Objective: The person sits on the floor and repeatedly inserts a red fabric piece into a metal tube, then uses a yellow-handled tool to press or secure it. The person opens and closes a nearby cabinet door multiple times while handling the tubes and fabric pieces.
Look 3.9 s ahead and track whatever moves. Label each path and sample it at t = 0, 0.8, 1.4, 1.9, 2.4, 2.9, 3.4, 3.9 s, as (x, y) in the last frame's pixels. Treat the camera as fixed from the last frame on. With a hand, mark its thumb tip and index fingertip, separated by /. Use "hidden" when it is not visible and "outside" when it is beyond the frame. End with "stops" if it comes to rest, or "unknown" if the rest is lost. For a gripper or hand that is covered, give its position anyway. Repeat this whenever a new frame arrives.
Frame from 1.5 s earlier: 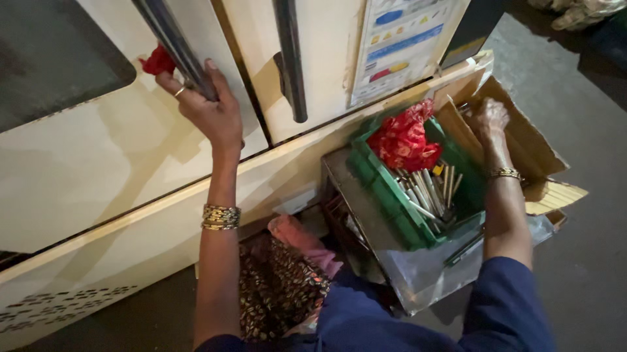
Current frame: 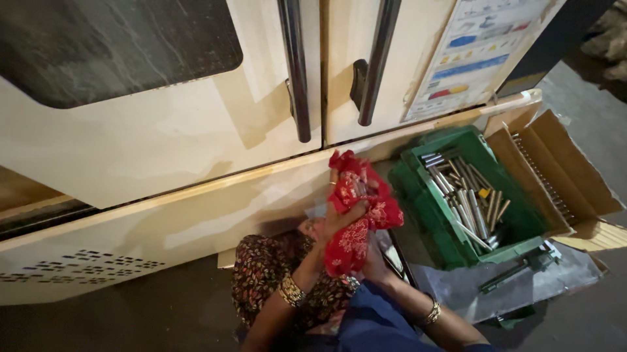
red patterned cloth: (357, 207) (354, 207) (383, 192) (481, 129) (459, 159) stops
small yellow-handled tool: (483, 194) (483, 194) (483, 194) (483, 192) (482, 191) (482, 190) (481, 235) (480, 274)
left hand: (373, 201)/(360, 179) (357, 188)/(352, 173) (385, 206)/(374, 181) (374, 184)/(364, 159) (318, 66)/(266, 42) (319, 54)/(273, 34) (319, 58)/(292, 41) (321, 60)/(285, 39)
right hand: (356, 232)/(342, 223) (363, 212)/(351, 197) (392, 196)/(379, 188) (478, 141)/(505, 128) (464, 185)/(480, 184) (487, 195)/(492, 181) (581, 268)/(584, 266) (485, 266)/(503, 264)

